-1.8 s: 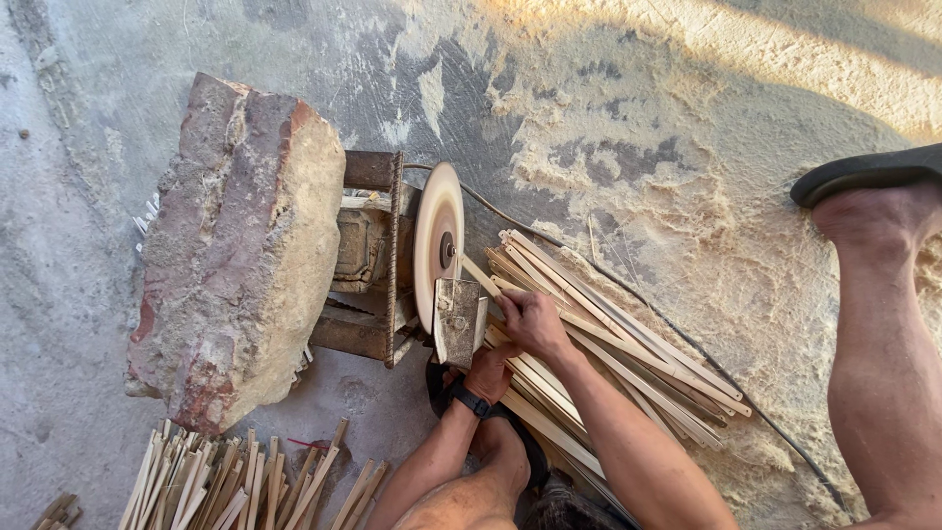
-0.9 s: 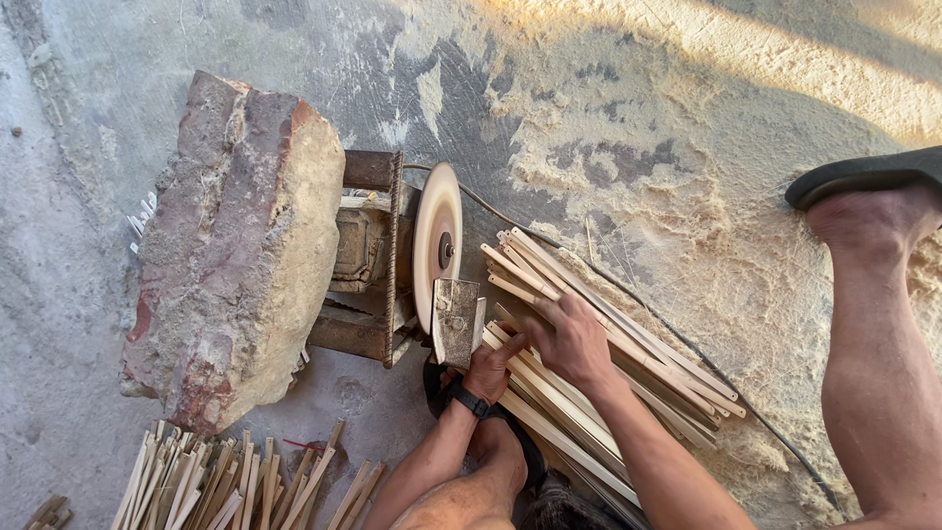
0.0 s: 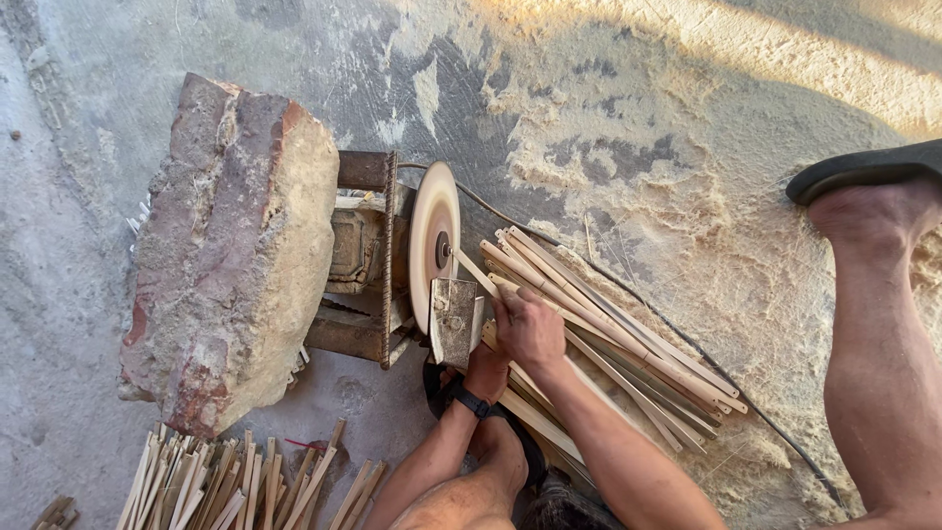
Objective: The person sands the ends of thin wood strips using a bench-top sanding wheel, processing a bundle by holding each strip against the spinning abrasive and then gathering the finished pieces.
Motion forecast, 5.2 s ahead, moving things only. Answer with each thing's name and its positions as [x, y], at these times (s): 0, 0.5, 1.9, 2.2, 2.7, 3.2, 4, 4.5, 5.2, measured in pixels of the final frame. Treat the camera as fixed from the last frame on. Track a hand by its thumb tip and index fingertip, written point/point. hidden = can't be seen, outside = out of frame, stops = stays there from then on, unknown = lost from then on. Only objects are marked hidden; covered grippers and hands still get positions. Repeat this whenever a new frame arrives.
right hand: [491, 300]/[499, 290] [503, 297]/[508, 279] [485, 295]/[484, 287] [491, 288]/[491, 280] [515, 298]/[517, 280] [509, 304]/[504, 299] [510, 300]/[511, 282] [521, 320]/[519, 315] [497, 293]/[498, 278]

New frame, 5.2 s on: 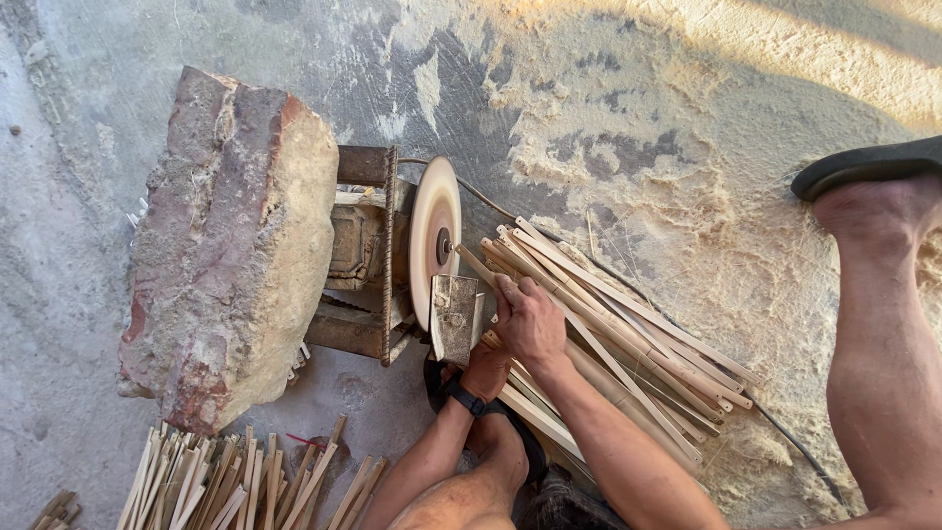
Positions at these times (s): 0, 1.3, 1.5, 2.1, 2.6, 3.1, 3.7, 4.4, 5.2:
bundle of sanded wood strips: [621, 324] [621, 324] [621, 324] [621, 324] [621, 324] [621, 324] [621, 324] [621, 324] [612, 350]
bundle of thin wood strips: [545, 412] [545, 413] [541, 413] [550, 412] [542, 411] [560, 416] [546, 412] [560, 417] [571, 424]
left hand: [521, 344]/[519, 328] [520, 350]/[517, 328] [513, 340]/[511, 329] [505, 331]/[511, 319] [506, 339]/[511, 322] [509, 336]/[514, 324] [501, 331]/[505, 321] [504, 334]/[504, 330] [536, 335]/[517, 313]
right hand: [495, 289]/[496, 274] [495, 297]/[499, 287] [496, 299]/[500, 285] [506, 307]/[501, 303] [492, 291]/[493, 280] [533, 330]/[539, 322] [487, 302]/[481, 302] [527, 338]/[555, 276] [565, 359]/[589, 309]

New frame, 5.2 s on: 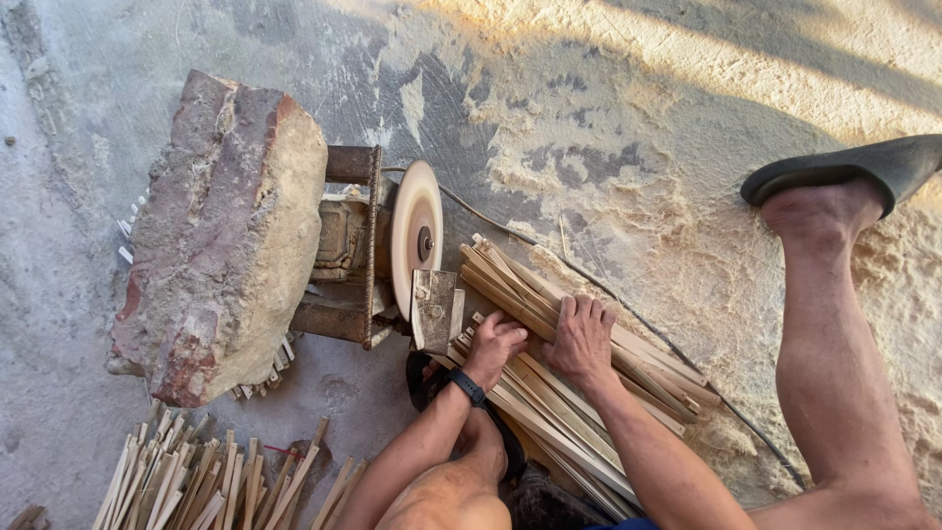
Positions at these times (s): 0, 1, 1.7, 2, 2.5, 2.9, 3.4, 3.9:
bundle of sanded wood strips: [589, 330] [611, 227] [705, 244] [456, 215] [175, 327] [216, 258] [169, 218] [169, 218]
bundle of thin wood strips: [556, 420] [532, 405] [532, 405] [532, 405] [532, 405] [532, 405] [532, 405] [533, 394]
left hand: [521, 330]/[503, 312] [621, 389]/[604, 264] [546, 415]/[541, 336] [409, 466]/[403, 429] [235, 419]/[232, 424] [251, 328]/[198, 336] [257, 392]/[222, 394] [413, 454]/[397, 424]
right hand: [548, 352]/[571, 304] [588, 294]/[598, 265] [577, 336]/[586, 311] [319, 499]/[318, 400] [568, 370]/[573, 364] [583, 396]/[606, 382] [532, 449]/[564, 392] [540, 438]/[565, 403]

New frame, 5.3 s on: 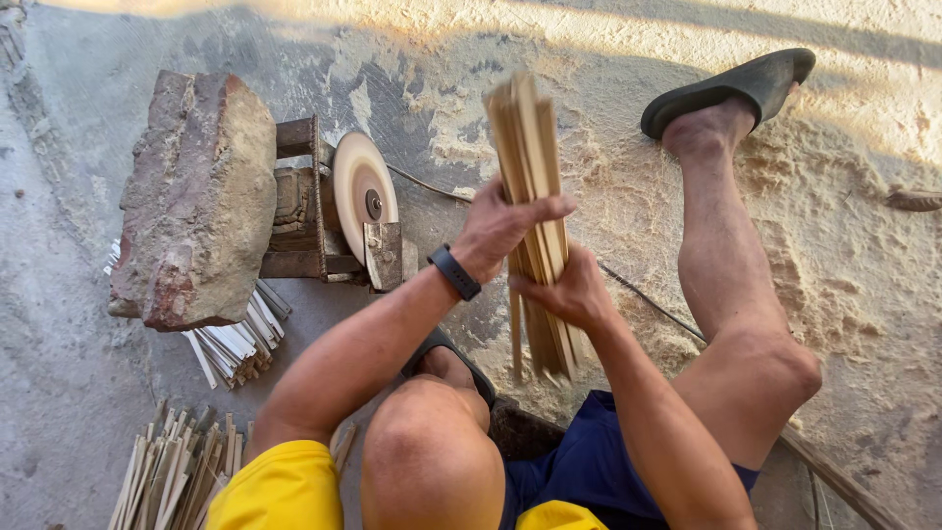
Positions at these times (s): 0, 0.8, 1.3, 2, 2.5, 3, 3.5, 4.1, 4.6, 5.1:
bundle of thin wood strips: [536, 228] [498, 196] [695, 218] [516, 334] [522, 309] [504, 308] [496, 308] [507, 297] stops
thin wood strip: hidden hidden hidden hidden [501, 246] [471, 237] [482, 222] [503, 209] stops
left hand: [566, 207]/[544, 178] [536, 240]/[525, 198] [413, 112]/[484, 52] [476, 282]/[475, 284] [468, 265]/[477, 267] [453, 265]/[464, 263] [457, 271]/[462, 271] [454, 263]/[453, 264] stops
right hand: [514, 283]/[528, 255] [496, 236]/[497, 223] [670, 244]/[678, 176] [499, 308]/[502, 306] [493, 261]/[496, 265] [443, 239]/[442, 241] [438, 229]/[440, 223] [469, 240]/[468, 243] [442, 239]/[441, 244] [450, 225]/[454, 219]

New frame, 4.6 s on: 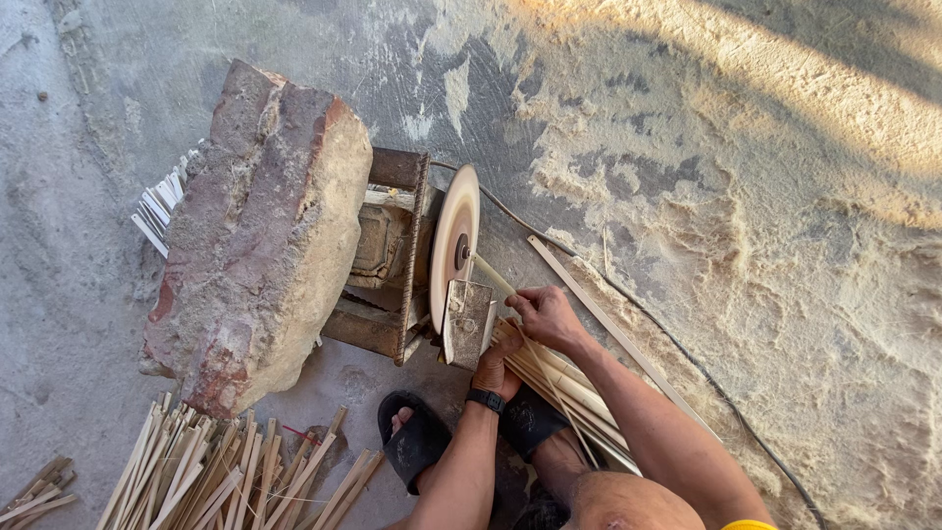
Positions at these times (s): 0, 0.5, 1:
thin wood strip: [567, 336] [587, 329] [607, 344]
thin wood strip: [556, 395] [558, 402] [560, 359]
right hand: [512, 301]/[508, 299] [530, 294]/[534, 280] [538, 321]/[534, 320]

